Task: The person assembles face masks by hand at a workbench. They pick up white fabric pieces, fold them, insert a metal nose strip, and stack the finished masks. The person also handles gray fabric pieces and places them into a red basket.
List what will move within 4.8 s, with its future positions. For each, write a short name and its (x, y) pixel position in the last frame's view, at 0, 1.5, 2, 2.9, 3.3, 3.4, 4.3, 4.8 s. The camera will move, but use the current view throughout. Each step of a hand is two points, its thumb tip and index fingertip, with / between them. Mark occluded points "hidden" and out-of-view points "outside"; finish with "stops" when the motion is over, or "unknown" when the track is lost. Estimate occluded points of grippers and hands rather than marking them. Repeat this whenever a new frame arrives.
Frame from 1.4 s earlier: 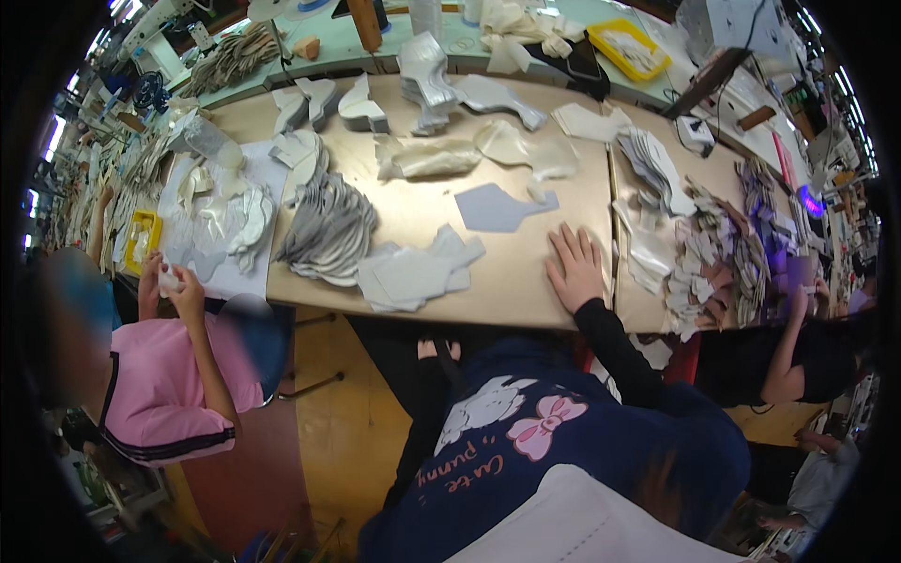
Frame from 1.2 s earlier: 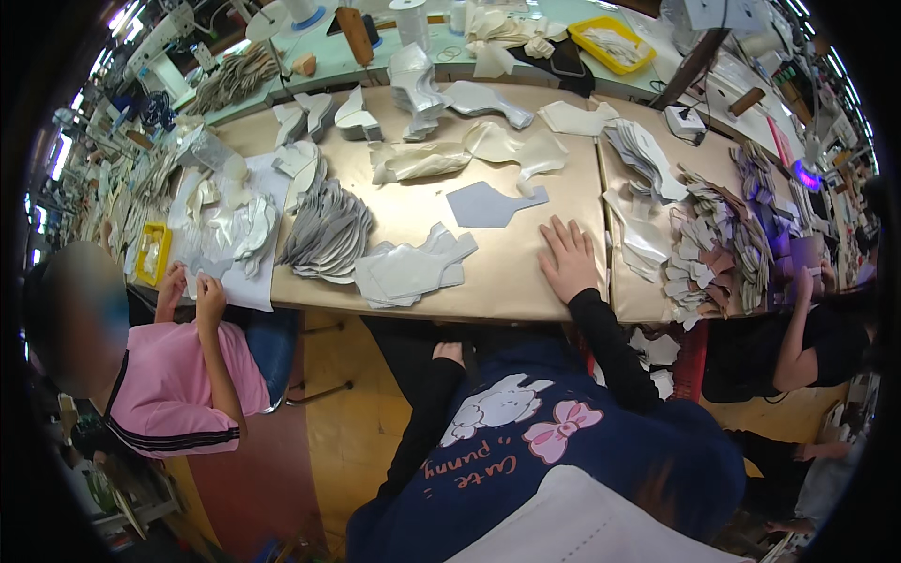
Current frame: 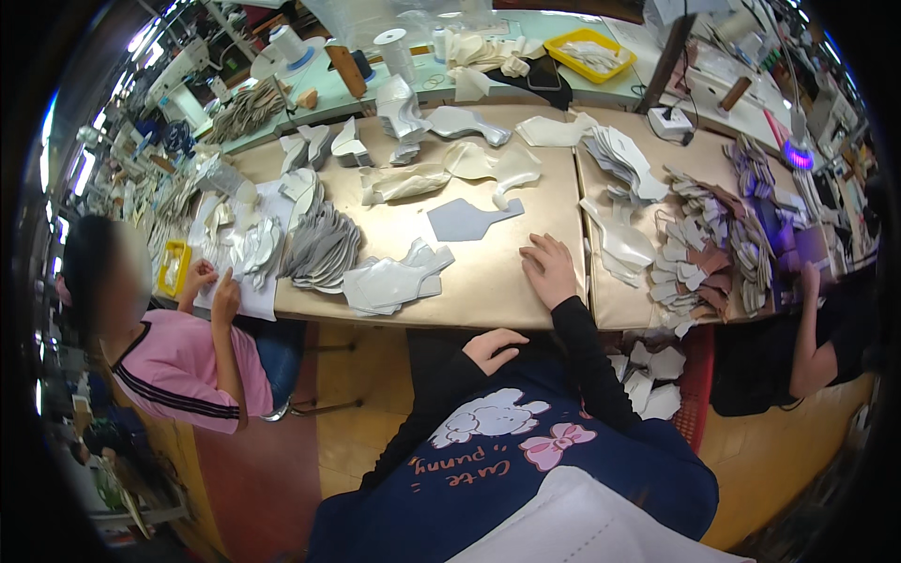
white fabric cutout: hidden (515, 237) (512, 267) (533, 284) (521, 270) stops
left hand: (515, 353)/(523, 340) (485, 227)/(481, 225) (489, 274)/(485, 238) (485, 275)/(488, 259) (481, 276)/(481, 269) (481, 276)/(482, 268) (483, 278)/(483, 269) (490, 276)/(485, 268)
right hand: (526, 263)/(525, 251) (502, 212)/(493, 206) (503, 253)/(492, 232) (525, 276)/(518, 265) (510, 264)/(505, 251) stops

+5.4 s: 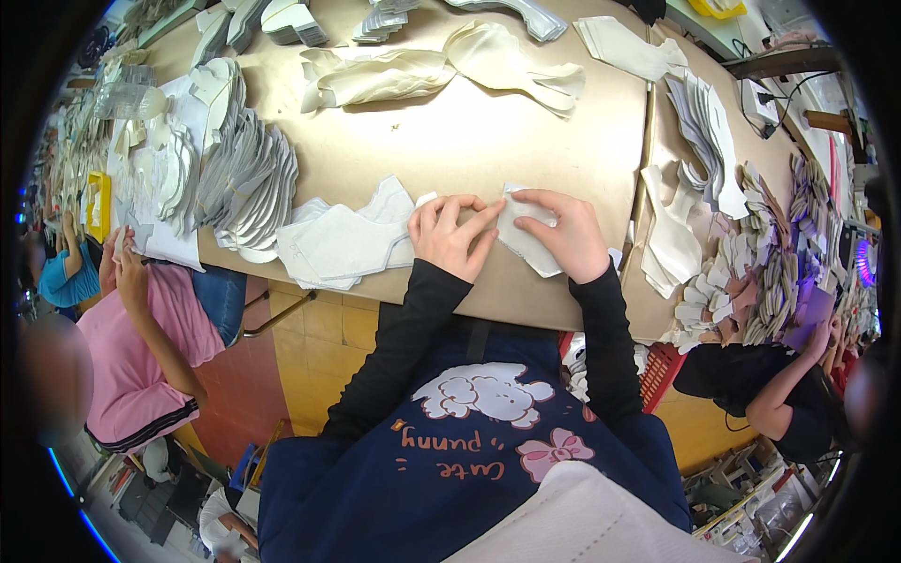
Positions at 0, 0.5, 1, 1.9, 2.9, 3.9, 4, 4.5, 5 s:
white fabric cutout: (531, 236) (531, 236) (532, 236) (539, 228) (544, 232) (528, 228) (528, 221) (522, 218) (519, 220)
left hand: (490, 232)/(500, 206) (488, 231)/(503, 200) (487, 232)/(503, 211) (504, 230)/(498, 197) (545, 250)/(549, 202) (577, 283)/(598, 259) (584, 272)/(601, 251) (596, 260)/(605, 252) (601, 258)/(597, 252)
right hand: (522, 221)/(519, 195) (521, 221)/(518, 193) (522, 221)/(511, 187) (576, 253)/(579, 212) (602, 268)/(617, 232) (604, 291)/(615, 266) (598, 296)/(607, 269) stops

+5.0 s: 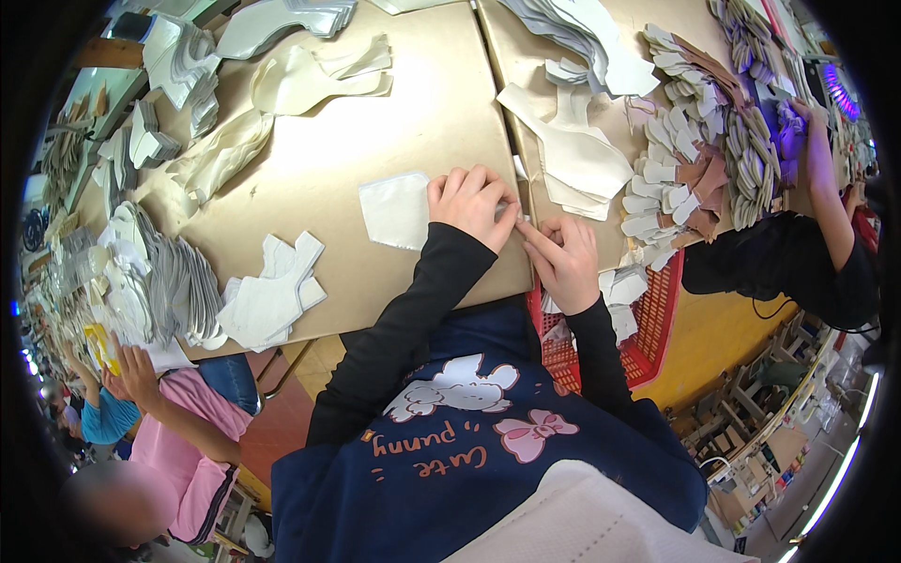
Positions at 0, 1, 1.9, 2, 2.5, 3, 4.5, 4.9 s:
white fabric cutout: (405, 210) (398, 210) (400, 210) (400, 210) (400, 210) (391, 205) (412, 190) (398, 235)
left hand: (512, 206)/(504, 203) (495, 217)/(495, 196) (498, 212)/(499, 192) (498, 212)/(498, 191) (499, 212)/(500, 194) (471, 226)/(476, 209) (471, 227)/(472, 203) (470, 250)/(465, 243)
right hand: (530, 246)/(521, 219) (526, 245)/(520, 230) (522, 244)/(516, 229) (522, 244)/(516, 229) (523, 247)/(512, 226) (521, 242)/(509, 220) (494, 231)/(481, 193) (495, 257)/(492, 238)

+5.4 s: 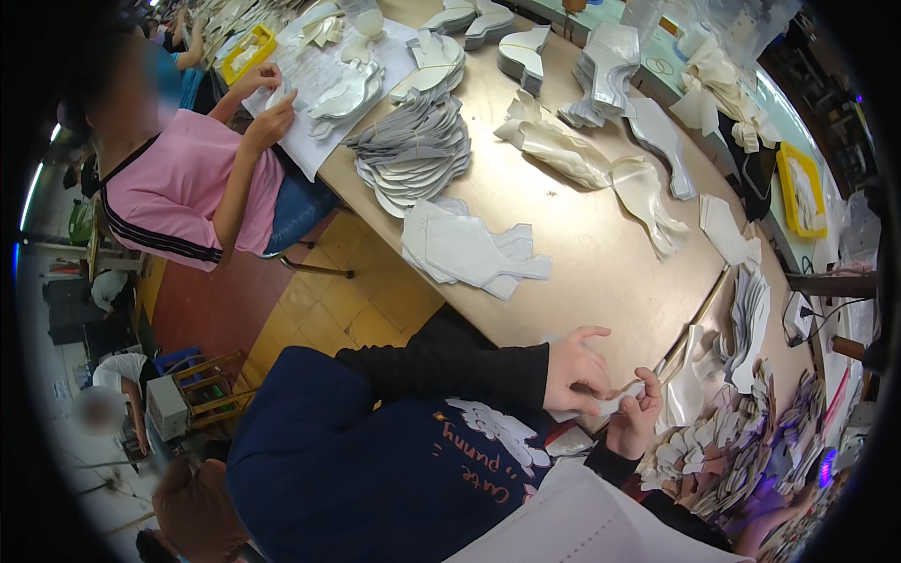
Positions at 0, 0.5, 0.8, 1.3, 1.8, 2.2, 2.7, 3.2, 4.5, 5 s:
white fabric cutout: (602, 405) (477, 257) (467, 258) (475, 268) hidden hidden hidden hidden hidden hidden
stack of white and gray fabric cutouts: (467, 249) (467, 249) (467, 249) (473, 281) (469, 276) (472, 274) (474, 280) (564, 236) (599, 258) (613, 260)
left hand: (591, 415)/(586, 408) (490, 282)/(495, 257) (465, 280)/(476, 230) (482, 299)/(473, 259) (471, 295)/(479, 254) (453, 282)/(477, 249) (441, 283)/(461, 258) (558, 284)/(569, 220) (594, 267)/(580, 186) (604, 282)/(578, 186)
right hand: (624, 398)/(634, 374) (539, 344)/(539, 321) (540, 355)/(544, 334) (490, 351)/(499, 322) (500, 326)/(474, 308) (480, 317)/(459, 292) (458, 312)/(449, 285) (543, 293)/(626, 266) (556, 284)/(609, 254) (566, 281)/(619, 252)

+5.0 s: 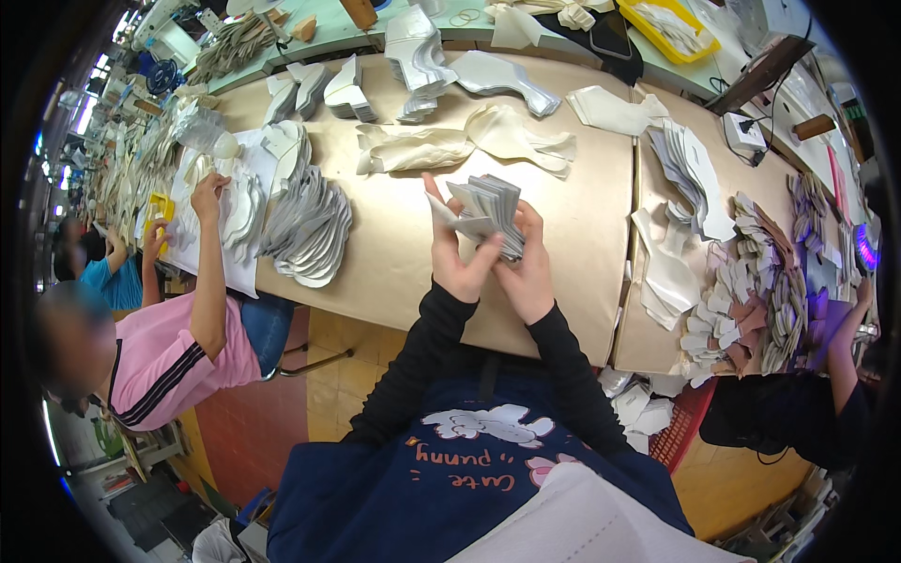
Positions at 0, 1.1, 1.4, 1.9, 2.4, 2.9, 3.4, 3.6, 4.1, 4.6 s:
stack of white and gray fabric cutouts: (484, 214) (509, 200) (516, 192) (513, 197) (518, 198) (526, 206) (499, 207) (496, 228) (550, 258) (529, 252)
left hand: (504, 234)/(431, 172) (521, 220)/(490, 195) (523, 222)/(492, 184) (529, 221)/(492, 194) (529, 222)/(506, 192) (543, 231)/(515, 176) (532, 217)/(501, 172) (536, 273)/(554, 245) (542, 338)/(562, 322) (521, 247)/(508, 206)
right hand: (484, 253)/(511, 199) (499, 238)/(516, 204) (499, 239)/(517, 205) (502, 239)/(525, 201) (504, 241)/(524, 205) (498, 245)/(513, 216) (501, 265)/(514, 212) (586, 257)/(546, 238) (565, 283)/(564, 252) (537, 262)/(554, 213)

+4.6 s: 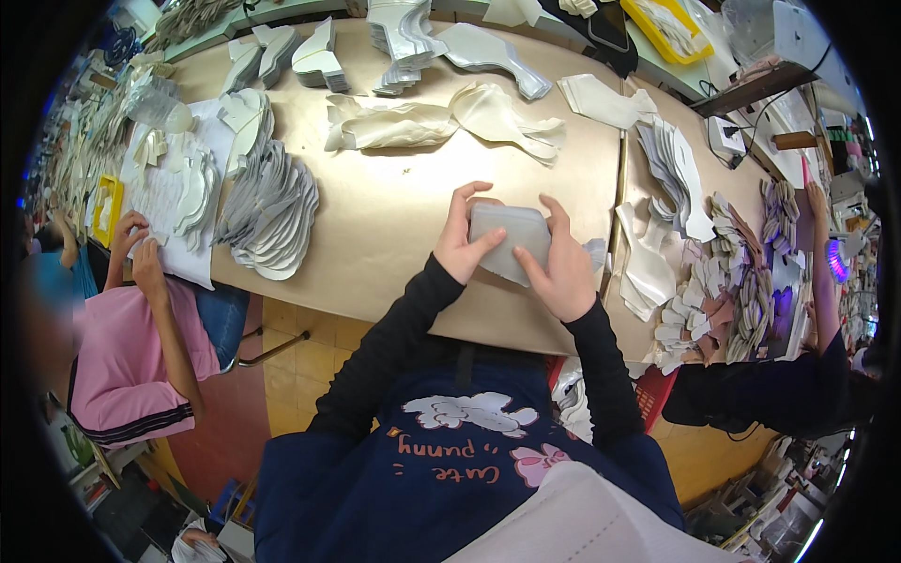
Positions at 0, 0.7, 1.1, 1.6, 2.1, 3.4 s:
stack of white and gray fabric cutouts: (512, 241) (524, 235) (519, 254) (530, 213) outside (485, 42)
left hand: (503, 236)/(490, 191) (515, 220)/(507, 188) (513, 225)/(509, 211) (472, 197)/(468, 173) (476, 196)/(479, 183) (482, 204)/(491, 198)
right hand: (520, 252)/(540, 203) (514, 236)/(534, 197) (515, 270)/(540, 246) (544, 238)/(559, 215) (528, 17)/(522, 21) (496, 42)/(499, 12)

